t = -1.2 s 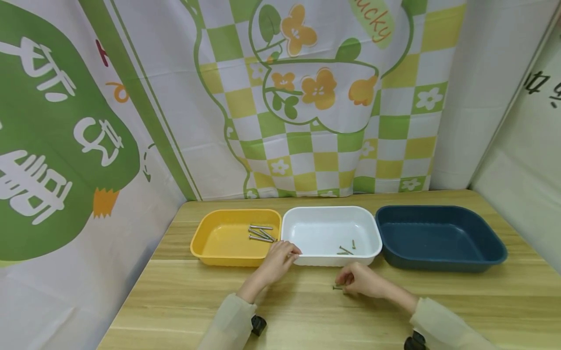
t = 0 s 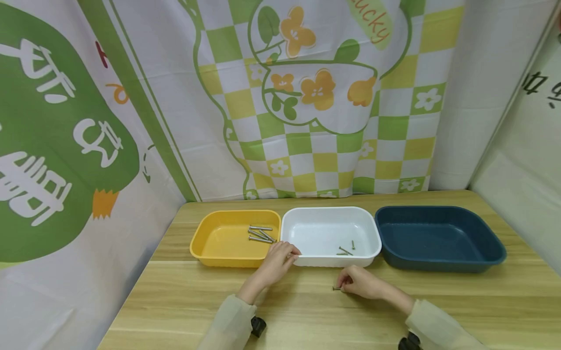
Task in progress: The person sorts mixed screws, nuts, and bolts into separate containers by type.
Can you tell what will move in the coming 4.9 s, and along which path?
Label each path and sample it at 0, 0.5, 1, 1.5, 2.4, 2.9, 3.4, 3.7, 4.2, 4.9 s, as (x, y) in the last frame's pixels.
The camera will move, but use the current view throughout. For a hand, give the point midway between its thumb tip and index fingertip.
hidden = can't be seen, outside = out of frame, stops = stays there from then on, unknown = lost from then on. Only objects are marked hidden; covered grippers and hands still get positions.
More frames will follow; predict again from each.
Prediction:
small silver screw: (337, 289) (335, 286) (335, 277) (336, 267) (334, 249) (337, 242) (340, 233) stops
left hand: (303, 254) (303, 254) (303, 254) (303, 254) (303, 254) (303, 254) (304, 254) (306, 252) (321, 255) (348, 270)
right hand: (342, 286) (343, 282) (341, 275) (340, 265) (340, 248) (341, 244) (354, 244) (364, 244) (390, 246) (429, 249)

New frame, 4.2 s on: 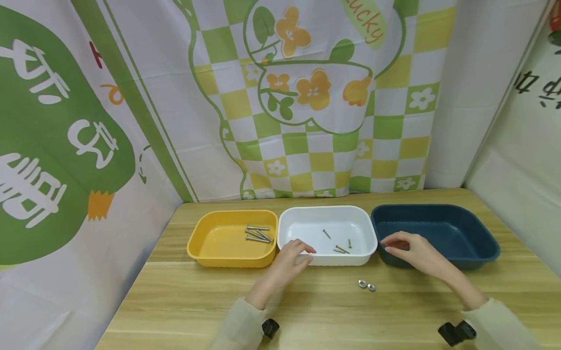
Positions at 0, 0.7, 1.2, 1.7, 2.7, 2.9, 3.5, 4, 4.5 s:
left hand: (317, 254) (345, 268) (354, 273) (361, 275) (366, 282) (366, 282) (366, 282) (367, 284) (373, 284)
right hand: (386, 244) (424, 246) (448, 252) (459, 254) (461, 258) stops

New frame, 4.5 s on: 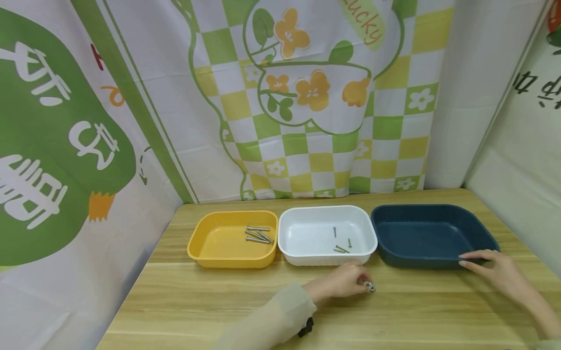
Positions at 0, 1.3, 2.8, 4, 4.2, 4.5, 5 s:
silver hex nut: (368, 284) (390, 259) hidden hidden hidden hidden hidden
left hand: (373, 284) (396, 258) (403, 247) (394, 277) (390, 279) (384, 282) (380, 286)

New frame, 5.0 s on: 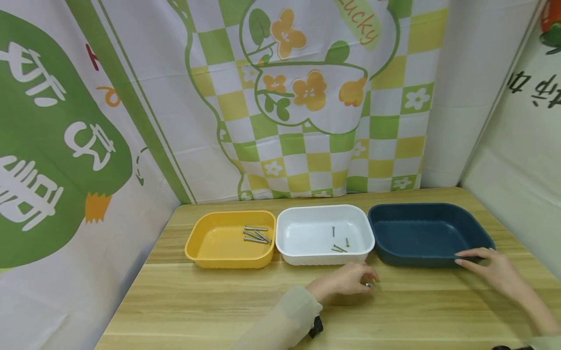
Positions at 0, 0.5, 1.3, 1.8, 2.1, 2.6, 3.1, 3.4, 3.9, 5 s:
silver hex nut: (368, 286) (368, 286) (369, 287) (369, 287) (368, 287) (372, 288) (377, 285) (379, 282) (384, 277) hidden
left hand: (377, 284) (375, 285) (374, 287) (374, 287) (374, 287) (377, 288) (382, 284) (383, 280) (389, 276) unknown

